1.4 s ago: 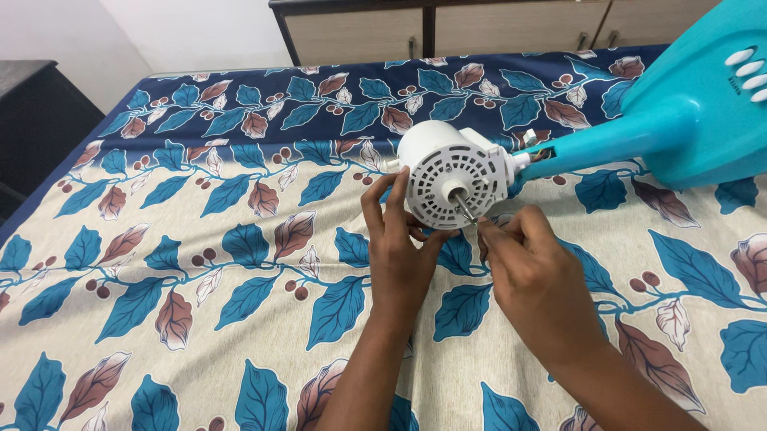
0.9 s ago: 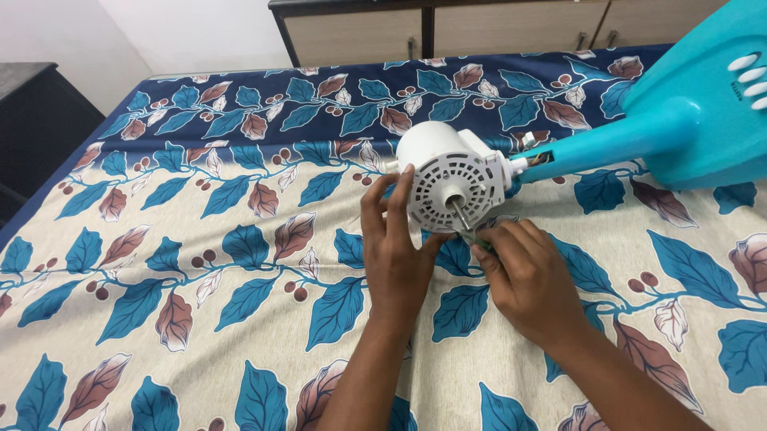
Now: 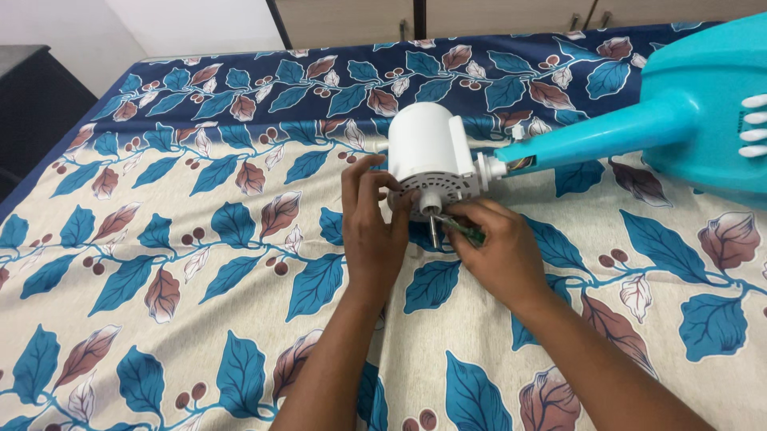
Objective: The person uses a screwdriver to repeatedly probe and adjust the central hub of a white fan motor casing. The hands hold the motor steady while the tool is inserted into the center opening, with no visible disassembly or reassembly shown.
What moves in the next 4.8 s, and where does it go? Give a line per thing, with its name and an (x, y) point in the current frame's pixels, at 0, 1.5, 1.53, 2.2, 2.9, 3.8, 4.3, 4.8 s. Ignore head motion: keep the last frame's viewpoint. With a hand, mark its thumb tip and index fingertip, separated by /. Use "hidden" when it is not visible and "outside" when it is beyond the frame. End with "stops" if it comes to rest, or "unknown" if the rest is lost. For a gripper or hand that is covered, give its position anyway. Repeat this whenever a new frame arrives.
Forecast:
turquoise table fan with white motor: (605, 135) (614, 126) (615, 126) (614, 124) (610, 118) (596, 124) (590, 123) (586, 124)
green-handled screwdriver: (463, 229) (495, 202) (494, 203) (487, 202) (498, 196) (477, 205) (468, 225) (455, 207)
left hand: (413, 189)/(395, 184) (430, 208)/(412, 205) (430, 209)/(412, 206) (434, 213)/(410, 212) (419, 203)/(421, 180) (429, 209)/(387, 150) (426, 210)/(389, 151) (425, 211)/(394, 154)
right hand: (450, 229)/(447, 208) (479, 212)/(459, 198) (479, 211)/(459, 198) (477, 208)/(457, 196) (475, 188)/(482, 174) (483, 210)/(473, 199) (456, 221)/(454, 212) (455, 217)/(453, 199)

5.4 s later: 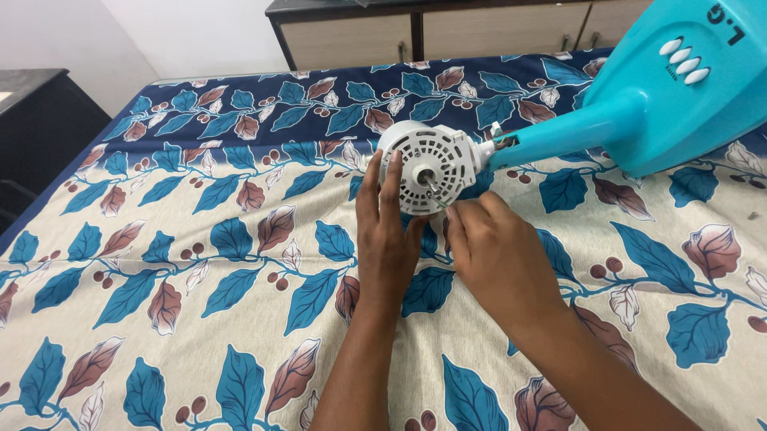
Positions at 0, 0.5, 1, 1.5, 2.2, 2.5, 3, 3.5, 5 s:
turquoise table fan with white motor: (575, 131) (574, 129) (571, 132) (573, 132) (569, 131) (569, 127) (570, 125) (570, 127) (604, 117)
green-handled screwdriver: (445, 208) (445, 213) (440, 215) (448, 217) (442, 222) (441, 219) (445, 225) (449, 227) outside
right hand: (450, 219)/(455, 216) (442, 224)/(452, 209) (444, 229)/(444, 214) (452, 227)/(452, 203) (438, 214)/(433, 197) (440, 204)/(435, 193) (430, 200)/(443, 190) (430, 203)/(443, 194) outside

